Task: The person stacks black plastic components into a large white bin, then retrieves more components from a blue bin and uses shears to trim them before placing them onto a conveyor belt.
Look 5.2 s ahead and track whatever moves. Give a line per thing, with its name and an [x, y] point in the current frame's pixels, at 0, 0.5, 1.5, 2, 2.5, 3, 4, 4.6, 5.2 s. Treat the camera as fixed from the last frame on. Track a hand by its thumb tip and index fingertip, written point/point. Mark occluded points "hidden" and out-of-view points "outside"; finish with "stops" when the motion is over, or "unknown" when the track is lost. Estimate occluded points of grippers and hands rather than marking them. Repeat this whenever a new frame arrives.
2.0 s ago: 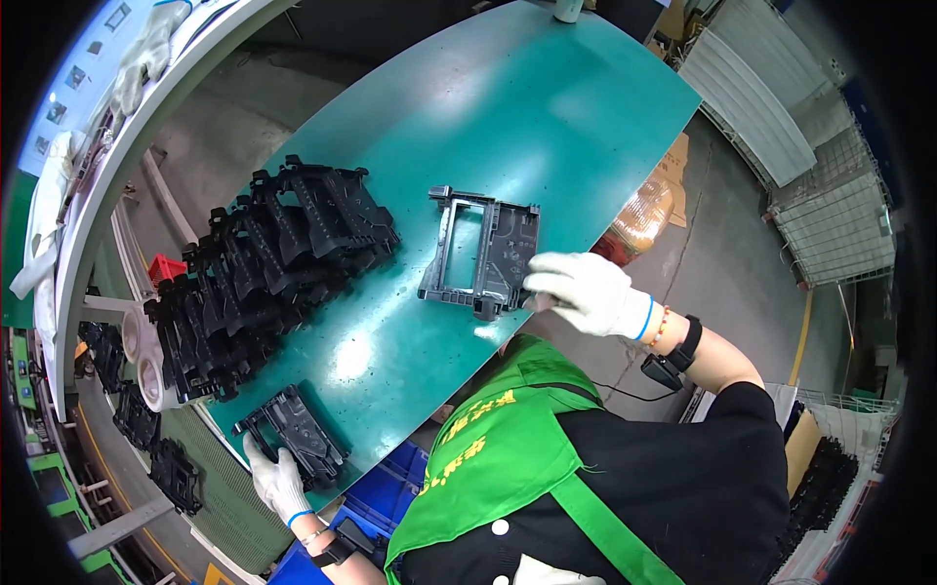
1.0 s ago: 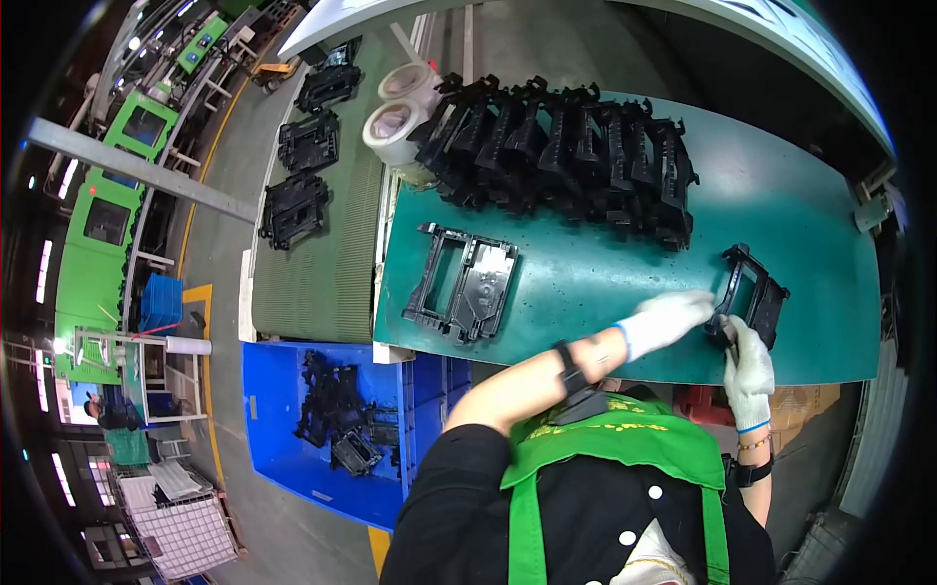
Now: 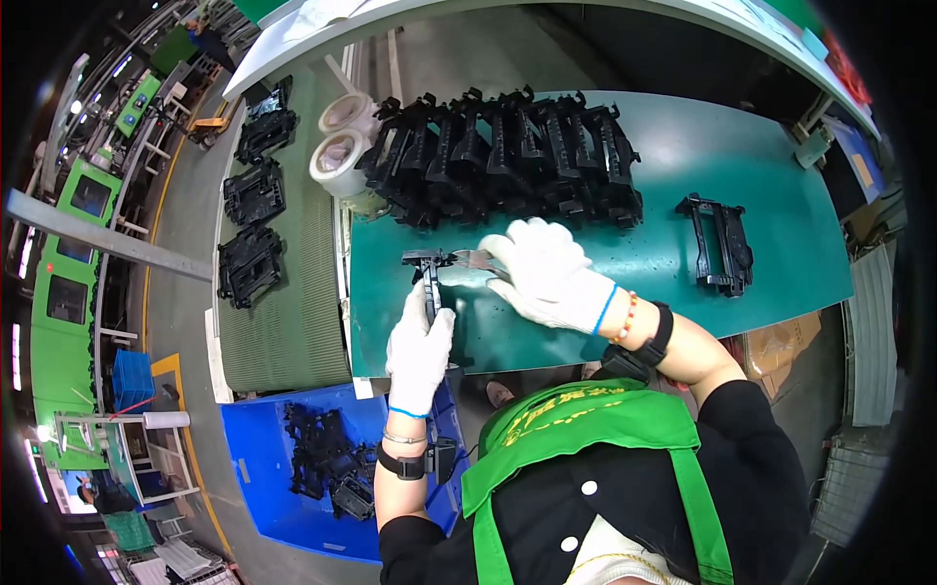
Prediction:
small metal shears: [476, 260] [522, 254] [564, 305] [709, 277] [726, 227] [665, 251] [495, 313] [492, 302] [495, 299]
black plastic frame component: [719, 244] [719, 244] [719, 244] [720, 249] [703, 200] [644, 159] [657, 176] stops
black plastic frame component: [432, 290] [456, 297] [463, 312] [664, 263] [644, 173] [611, 159] [631, 169] stops
black plastic frame component: [250, 265] [250, 265] [250, 265] [250, 265] [250, 265] [250, 265] [250, 265] [253, 292] [229, 323]
black plastic frame component: hidden hidden hidden hidden hidden hidden [254, 274] [261, 282] [249, 312]
left hand: [444, 311]/[419, 282] [490, 316]/[457, 279] [509, 332]/[491, 289] [671, 282]/[660, 223] [656, 155]/[648, 138] [635, 223]/[630, 199] [285, 328]/[289, 328] [275, 306]/[272, 303] [249, 335]/[250, 329]
right hand: [499, 284]/[491, 255] [524, 282]/[529, 266] [561, 337]/[550, 322] [720, 294]/[712, 275] [700, 239]/[709, 221] [666, 216]/[666, 183] [504, 316]/[493, 306] [507, 309]/[496, 294] [505, 310]/[497, 291]

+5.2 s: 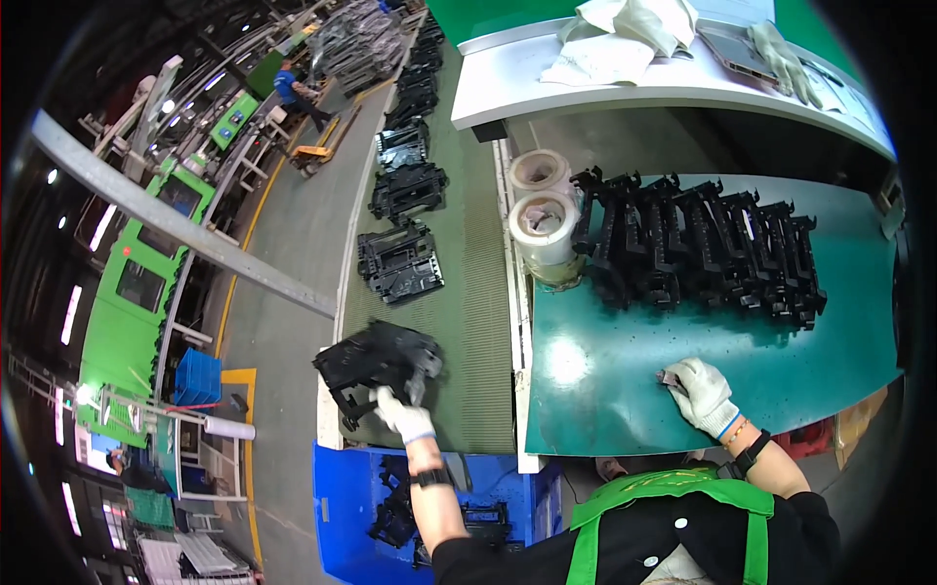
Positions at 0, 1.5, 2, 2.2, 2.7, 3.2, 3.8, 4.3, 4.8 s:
small metal shears: [669, 380] [769, 365] [669, 390] [656, 386] [665, 330] [637, 336] [682, 391] [727, 388] [810, 418]
black plastic frame component: [373, 369] [653, 382] [628, 391] [624, 390] [590, 388] [608, 371] [623, 392] [618, 394] [729, 406]
black plastic frame component: [392, 358] [758, 380] [760, 377] [760, 377] [760, 377] [760, 377] [760, 377] [760, 377] [817, 374]
left hand: [385, 381]/[384, 373] [608, 370]/[600, 362] [592, 386]/[580, 372] [590, 385]/[577, 367] [592, 384]/[588, 358] [617, 387]/[598, 357] [661, 406]/[645, 363] [655, 408]/[641, 366] [730, 439]/[721, 368]
right hand: [675, 391]/[674, 373] [774, 375]/[778, 338] [682, 397]/[684, 375] [676, 385]/[675, 366] [677, 354]/[677, 333] [648, 351]/[650, 330] [668, 392]/[670, 400] [720, 409]/[720, 390] [806, 437]/[807, 410]

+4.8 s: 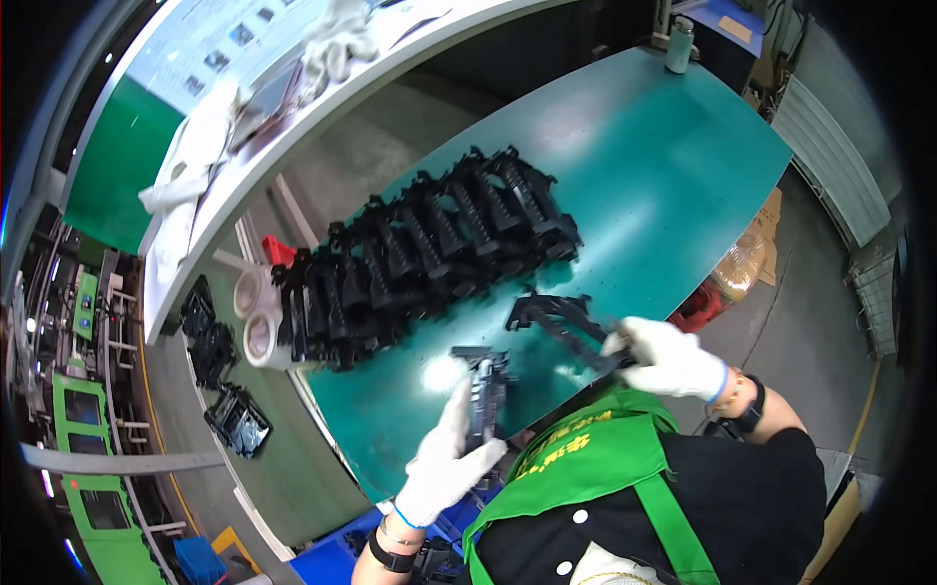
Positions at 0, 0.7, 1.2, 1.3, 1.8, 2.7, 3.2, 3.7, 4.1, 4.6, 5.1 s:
small metal shears: [621, 351] [653, 209] [646, 212] [648, 233] [417, 419] [396, 431] [395, 428] [405, 413] [450, 383] [528, 321] [550, 342]
black plastic frame component: [485, 407] [561, 192] stops
black plastic frame component: [568, 329] [616, 183] [580, 182] stops
black plastic frame component: [237, 424] [237, 424] [237, 424] [237, 424] [237, 424] [228, 440] [228, 439] [301, 506] [402, 452] [497, 374] [490, 373]
black plastic frame component: [234, 417] [234, 417] [234, 417] [234, 417] [234, 417] [220, 432] [219, 430] [264, 509] [350, 488] [408, 433] [375, 418]
left hand: [499, 439]/[458, 375] [569, 163]/[561, 151] [556, 297]/[543, 264] [512, 353]/[492, 320] [340, 481]/[316, 476] [264, 419]/[258, 420] [259, 412]/[244, 409] [305, 459]/[304, 454] [358, 405]/[373, 410] [416, 404]/[414, 388] [426, 384]/[393, 375]
right hand: [625, 373]/[611, 345] [630, 232]/[630, 205] [629, 233]/[626, 192] [628, 252]/[626, 212] [425, 415]/[405, 409] [405, 426]/[389, 419] [405, 423]/[390, 420] [411, 409]/[395, 410] [452, 397]/[421, 370] [529, 342]/[518, 305] [556, 354]/[547, 333]

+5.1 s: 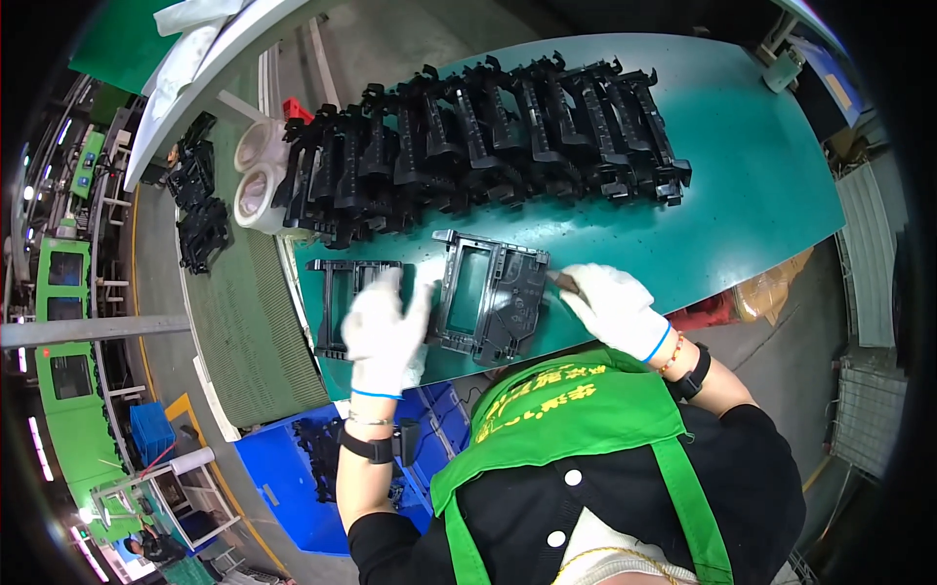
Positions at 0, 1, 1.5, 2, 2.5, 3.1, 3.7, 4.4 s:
small metal shears: [567, 284] [541, 278] [523, 258] [547, 232] [521, 266] [572, 270] [574, 350] [794, 298]
black plastic frame component: [493, 297] [485, 316] [487, 317] [434, 314] [414, 291] [500, 302] [548, 305] [789, 255]
black plastic frame component: [356, 307] [356, 307] [356, 307] [356, 307] [356, 307] [356, 307] [356, 307] [723, 267]
left hand: [420, 290]/[386, 272] [433, 306]/[434, 270] [439, 308]/[455, 272] [408, 330]/[414, 319] [372, 337]/[395, 328] [461, 308]/[470, 309] [351, 321]/[327, 294] [669, 272]/[684, 214]
right hand: [568, 299]/[566, 274] [565, 301]/[554, 278] [550, 262]/[526, 245] [556, 248]/[541, 222] [513, 277]/[508, 245] [558, 288]/[555, 261] [585, 360]/[555, 335] [763, 313]/[770, 291]

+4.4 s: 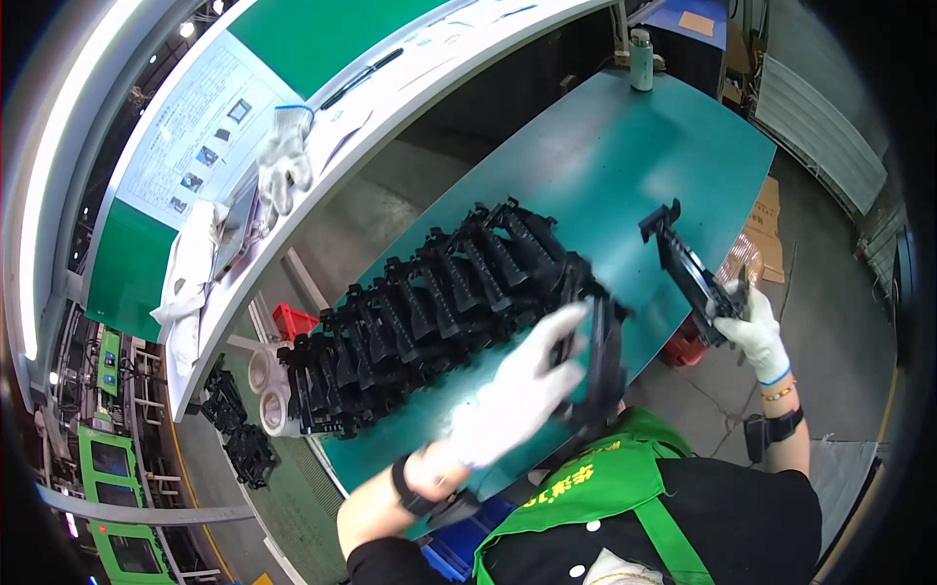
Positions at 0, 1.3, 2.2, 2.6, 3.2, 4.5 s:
small metal shears: [742, 287] [641, 228] [653, 233] [711, 219] [388, 239] [337, 310]
black plastic frame component: [691, 275] [576, 227] stops
black plastic frame component: [597, 355] [546, 239] stops
left hand: [572, 373]/[573, 313] outside/[697, 573] unknown
right hand: [717, 324]/[716, 299] [624, 256]/[612, 229] [636, 260]/[629, 232] [685, 226]/[686, 204] [423, 254]/[398, 231] [354, 308]/[346, 302]

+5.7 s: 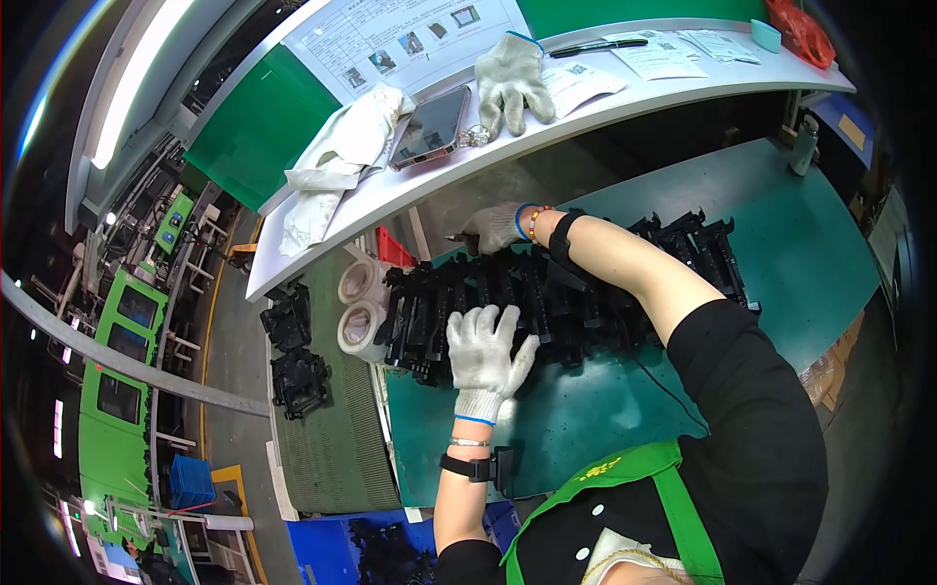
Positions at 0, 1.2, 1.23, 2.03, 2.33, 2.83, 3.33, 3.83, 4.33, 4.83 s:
small metal shears: [463, 238] [724, 203] [741, 208] [728, 271] [723, 271] [704, 274] [706, 262] [698, 266] [698, 266] [691, 264]
black plastic frame component: [728, 268] [728, 268] [728, 268] [717, 284] [713, 287] [695, 285] [697, 282] [690, 284] stops
black plastic frame component: [701, 260] [701, 260] [701, 260] [701, 260] [703, 277] [685, 277] [691, 273] [688, 275] stops
row of nested black plastic components: [553, 304] [553, 304] [553, 304] [553, 304] [573, 294] [562, 292] [574, 289] [564, 293] [565, 291] [559, 298]
left hand: [529, 339]/[509, 309] [555, 322]/[532, 286] [558, 316]/[534, 282] [568, 300]/[537, 281] [561, 301]/[531, 293] [547, 300]/[524, 292] [602, 309]/[582, 257] [605, 246]/[574, 212] [611, 245]/[577, 211] [639, 244]/[611, 205]
right hand: [489, 250]/[471, 243] [723, 228]/[717, 199] [742, 229]/[740, 199] [723, 276]/[727, 264] [713, 277]/[720, 266] [696, 277]/[704, 273] [702, 273]/[711, 262] [696, 276]/[705, 266] stops

